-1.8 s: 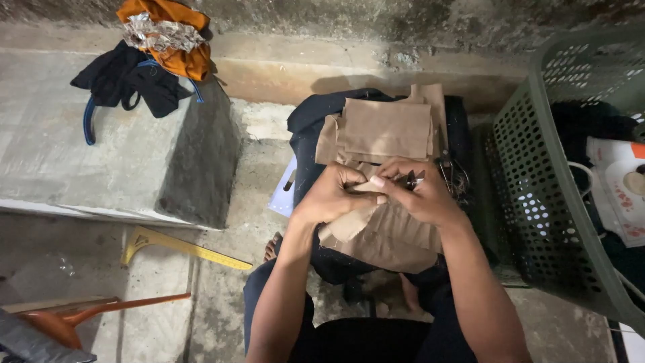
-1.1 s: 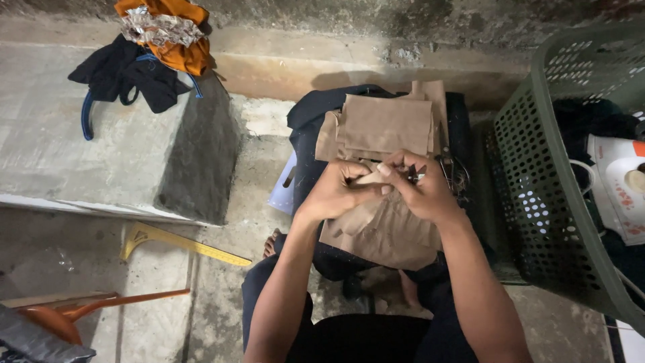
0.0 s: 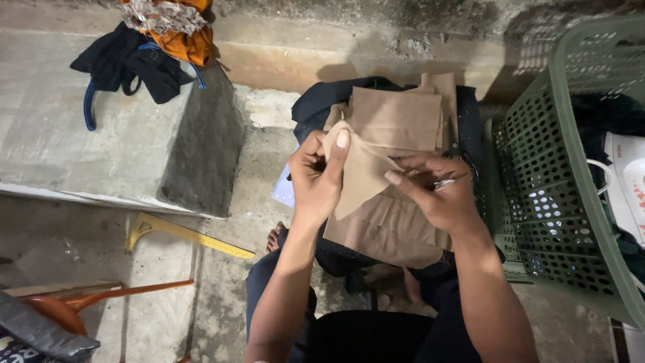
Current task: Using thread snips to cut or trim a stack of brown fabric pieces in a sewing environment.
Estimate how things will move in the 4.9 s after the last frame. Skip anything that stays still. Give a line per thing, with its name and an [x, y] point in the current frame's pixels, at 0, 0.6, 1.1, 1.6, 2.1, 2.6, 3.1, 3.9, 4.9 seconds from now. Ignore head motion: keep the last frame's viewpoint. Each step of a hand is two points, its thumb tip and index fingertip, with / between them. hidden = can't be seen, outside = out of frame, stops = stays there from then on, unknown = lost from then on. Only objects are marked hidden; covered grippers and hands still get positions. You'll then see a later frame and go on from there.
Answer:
small brown fabric piece: [361, 171] [381, 184] [376, 178] [382, 176] [385, 193] [383, 202] [378, 194] [374, 198] [368, 191]
black metal thread snips: [440, 184] [452, 181] [441, 178] [447, 178] [455, 181] [476, 176] [453, 187] [451, 187] [460, 182]
left hand: [341, 137]/[342, 155] [393, 175]/[374, 192] [377, 162]/[373, 172] [393, 165]/[395, 156] [404, 165]/[405, 174] [398, 168]/[398, 177] [384, 159]/[386, 166] [376, 181]/[364, 183] [380, 164]/[377, 138]
right hand: [384, 177]/[395, 167] [398, 162]/[406, 151] [388, 160]/[389, 151] [403, 159]/[400, 157] [415, 164]/[411, 161] [433, 151]/[432, 149] [406, 179]/[400, 170] [394, 185]/[396, 180] [406, 167]/[409, 170]

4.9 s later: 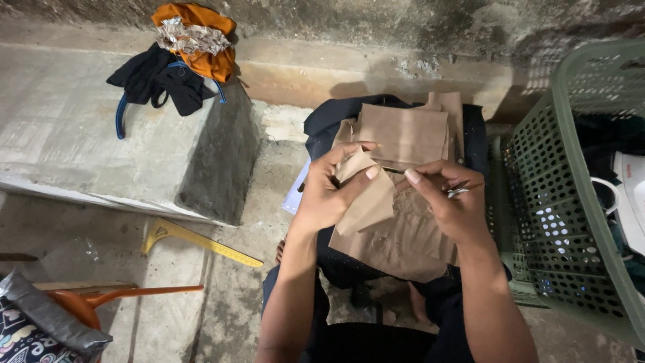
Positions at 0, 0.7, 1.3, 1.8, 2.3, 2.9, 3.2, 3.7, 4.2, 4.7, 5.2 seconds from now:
small brown fabric piece: [366, 196] [364, 202] [362, 208] [364, 210] [366, 211] [367, 208] [369, 208] [369, 210] [368, 211] [366, 217] [367, 220]
black metal thread snips: [455, 191] [470, 184] [477, 178] [474, 176] [430, 191] [433, 190] [438, 191] [447, 187] [457, 181] [449, 169] [445, 163]
left hand: [377, 170]/[375, 147] [373, 166]/[369, 179] [375, 171]/[377, 165] [377, 174]/[382, 169] [379, 172]/[384, 168] [379, 171]/[382, 167] [379, 170]/[382, 165] [379, 165]/[382, 162] [378, 167]/[382, 165] [382, 182]/[387, 180] [386, 187]/[391, 183]
right hand: [404, 175]/[407, 179] [420, 169]/[413, 164] [448, 158]/[443, 160] [447, 158]/[444, 161] [388, 178]/[386, 178] [395, 176]/[396, 185] [394, 175]/[394, 185] [398, 173]/[402, 187] [411, 165]/[415, 180] [412, 155]/[411, 164] [410, 155]/[410, 165]

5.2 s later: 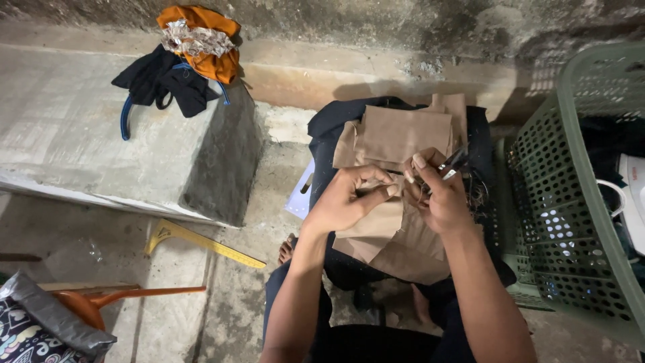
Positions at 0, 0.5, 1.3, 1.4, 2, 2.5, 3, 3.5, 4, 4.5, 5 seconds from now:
small brown fabric piece: [373, 222] [373, 209] [365, 192] [366, 185] [392, 173] [392, 191] [392, 164] [390, 162] [382, 136] [381, 135] [384, 126]
black metal thread snips: [450, 164] [444, 168] [439, 192] [443, 190] [466, 176] [465, 167] [455, 177] [437, 158] [448, 160] [445, 163] [445, 149]
left hand: [393, 189]/[398, 184] [379, 172]/[383, 167] [340, 150]/[342, 145] [337, 140]/[346, 135] [335, 151]/[384, 131] [396, 176]/[382, 127] [398, 156]/[385, 117] [393, 153]/[399, 132] [395, 143]/[373, 89] [395, 140]/[365, 84] [398, 140]/[360, 79]
right hand: [416, 157]/[415, 167] [401, 178]/[403, 155] [388, 203]/[394, 200] [388, 197]/[393, 201] [419, 157]/[426, 160] [426, 158]/[425, 165] [400, 176]/[415, 171] [400, 158]/[406, 164] [404, 164]/[408, 158] [396, 162]/[398, 154] [453, 138]/[416, 150]

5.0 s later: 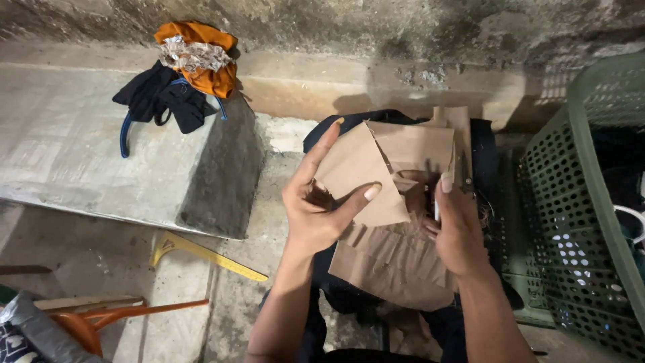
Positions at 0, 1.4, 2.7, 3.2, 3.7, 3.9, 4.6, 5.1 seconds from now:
small brown fabric piece: [360, 174] [375, 181] [369, 188] stops
black metal thread snips: [435, 189] [410, 185] stops
left hand: [377, 188]/[331, 126] [389, 191]/[360, 141] [387, 186]/[344, 149] stops
right hand: [443, 178]/[404, 187] [424, 187]/[398, 205] [407, 193]/[406, 238] stops

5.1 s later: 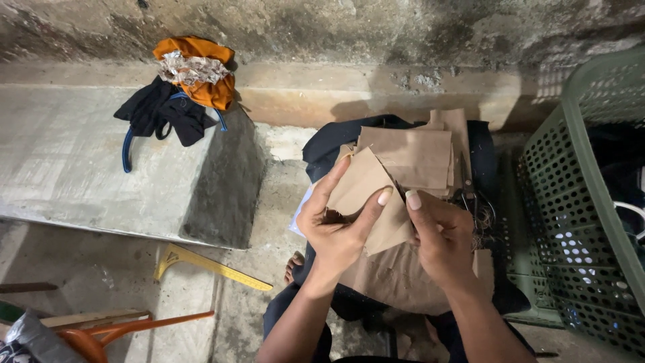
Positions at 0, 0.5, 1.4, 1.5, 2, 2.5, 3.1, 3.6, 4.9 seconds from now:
small brown fabric piece: [368, 197] [381, 196] [382, 197] [382, 197] [382, 196] [386, 200] [380, 208] [363, 199] [366, 196]
black metal thread snips: [404, 193] [406, 179] [407, 177] [406, 177] [407, 178] [446, 198] [440, 198] [395, 189] [397, 183]
left hand: [387, 193]/[341, 156] [401, 204]/[365, 163] [404, 206]/[367, 164] [404, 205]/[368, 163] [403, 205]/[366, 163] [408, 213]/[381, 170] [391, 197]/[374, 176] [383, 197]/[358, 176] [393, 195]/[365, 175]
right hand: [406, 196]/[410, 243] [412, 190]/[414, 235] [415, 193]/[413, 234] [414, 192]/[414, 235] [418, 190]/[411, 233] [409, 186]/[413, 209] [405, 195]/[405, 215] [411, 199]/[388, 208] [410, 195]/[391, 218]

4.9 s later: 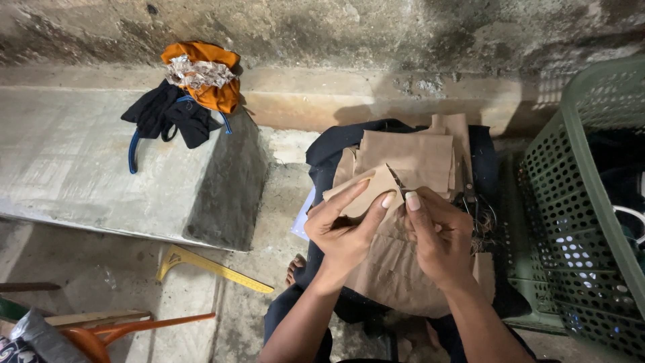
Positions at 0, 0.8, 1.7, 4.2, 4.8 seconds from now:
left hand: [395, 195]/[369, 176] [400, 200]/[375, 180] [400, 201]/[376, 181] [373, 189]/[346, 162] [376, 180]/[358, 165]
right hand: [412, 196]/[394, 218] [417, 194]/[397, 222] [419, 193]/[398, 220] outside outside

